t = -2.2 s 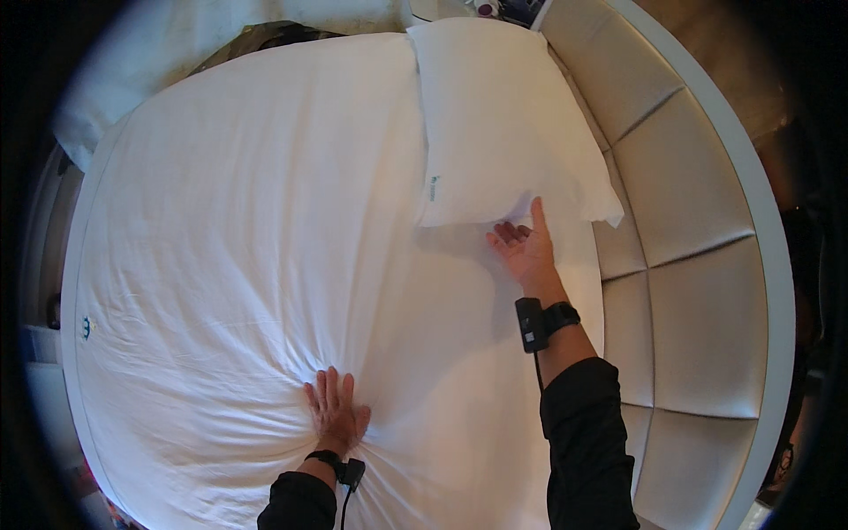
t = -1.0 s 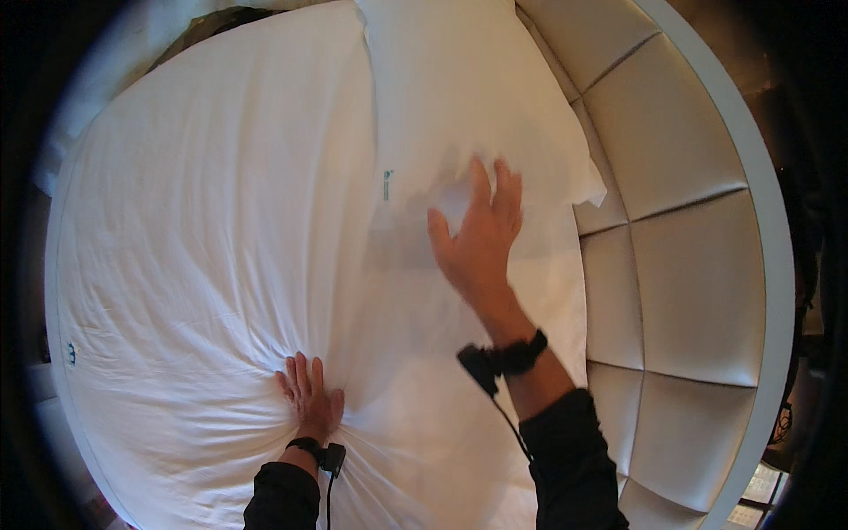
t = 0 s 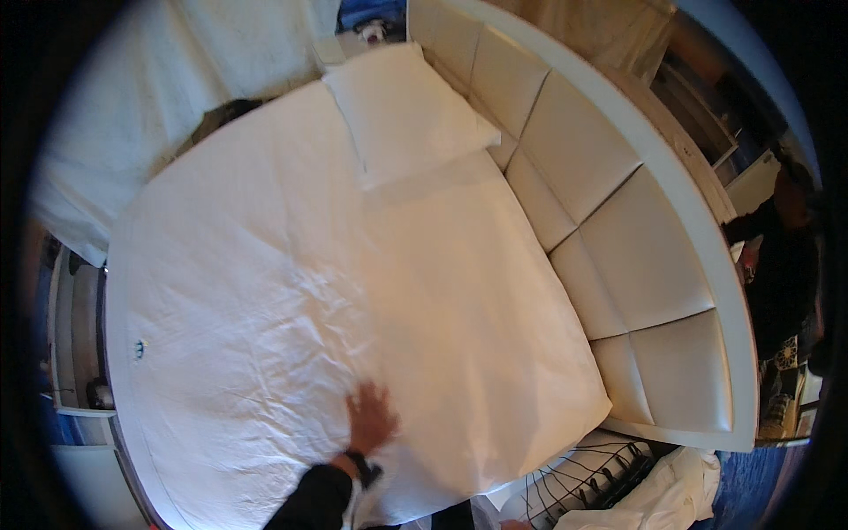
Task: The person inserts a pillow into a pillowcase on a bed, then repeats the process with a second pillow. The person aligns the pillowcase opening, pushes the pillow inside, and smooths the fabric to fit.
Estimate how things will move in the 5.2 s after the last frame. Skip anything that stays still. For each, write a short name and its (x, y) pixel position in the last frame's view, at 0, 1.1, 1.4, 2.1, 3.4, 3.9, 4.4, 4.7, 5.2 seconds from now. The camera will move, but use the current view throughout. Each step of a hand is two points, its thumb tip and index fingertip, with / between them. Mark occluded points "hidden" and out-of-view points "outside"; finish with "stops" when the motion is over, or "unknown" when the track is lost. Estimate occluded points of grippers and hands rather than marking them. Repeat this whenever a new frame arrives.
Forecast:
white pillowcase: (649, 501) (649, 501) (618, 510) outside outside (306, 525) (250, 520) outside outside
bare white pillow: hidden outside outside outside outside outside outside outside (215, 477)
left hand: (394, 418)/(383, 392) (268, 500)/(263, 492) (325, 525)/(317, 504) outside outside outside/(295, 526) (227, 523)/(237, 515) outside outside
right hand: outside/(501, 526) outside outside outside outside outside outside outside (325, 500)/(344, 498)

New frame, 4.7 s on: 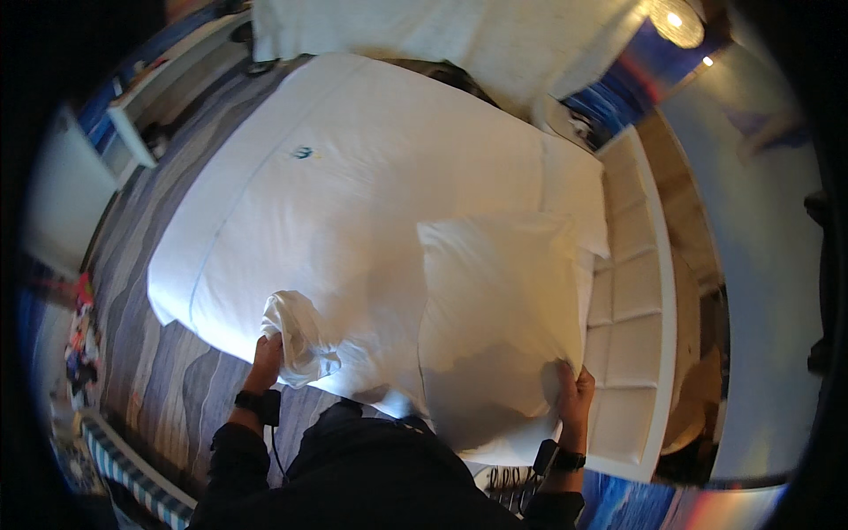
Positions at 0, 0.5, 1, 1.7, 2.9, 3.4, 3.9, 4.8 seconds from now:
white pillowcase: (299, 338) (281, 364) (380, 328) (401, 337) (405, 362) (425, 354) stops
bare white pillow: (498, 329) (428, 275) stops
left hand: (283, 334)/(292, 335) (263, 361)/(270, 355) (331, 312)/(355, 299) unknown
right hand: (563, 366)/(556, 367) (484, 338)/(489, 344) (453, 378)/(447, 364) (492, 348)/(485, 346) (476, 397)/(476, 402) (566, 342)/(551, 343) (532, 350)/(515, 353) (540, 352)/(525, 361)

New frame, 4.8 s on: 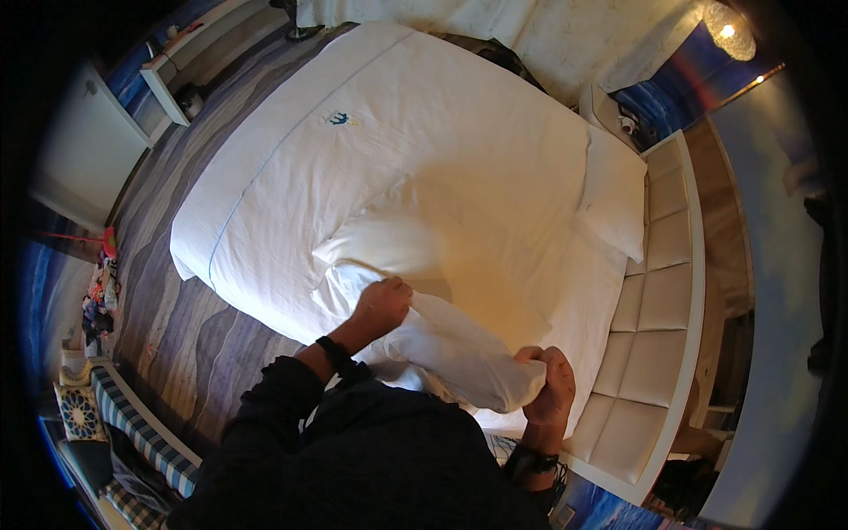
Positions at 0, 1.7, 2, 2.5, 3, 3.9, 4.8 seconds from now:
white pillowcase: (437, 339) (399, 270) (411, 279) (422, 283) (427, 271) (418, 281) (407, 291)
left hand: (404, 301)/(406, 297) (471, 374)/(479, 348) (463, 375)/(461, 365) (421, 318)/(420, 315) (412, 285)/(412, 282) (453, 361)/(455, 343) (452, 408)/(462, 407)
right hand: (558, 362)/(541, 368) (505, 351)/(494, 326) (507, 347)/(501, 318) (494, 346)/(495, 339) (464, 343)/(472, 329) (515, 349)/(513, 341) (469, 383)/(470, 380)

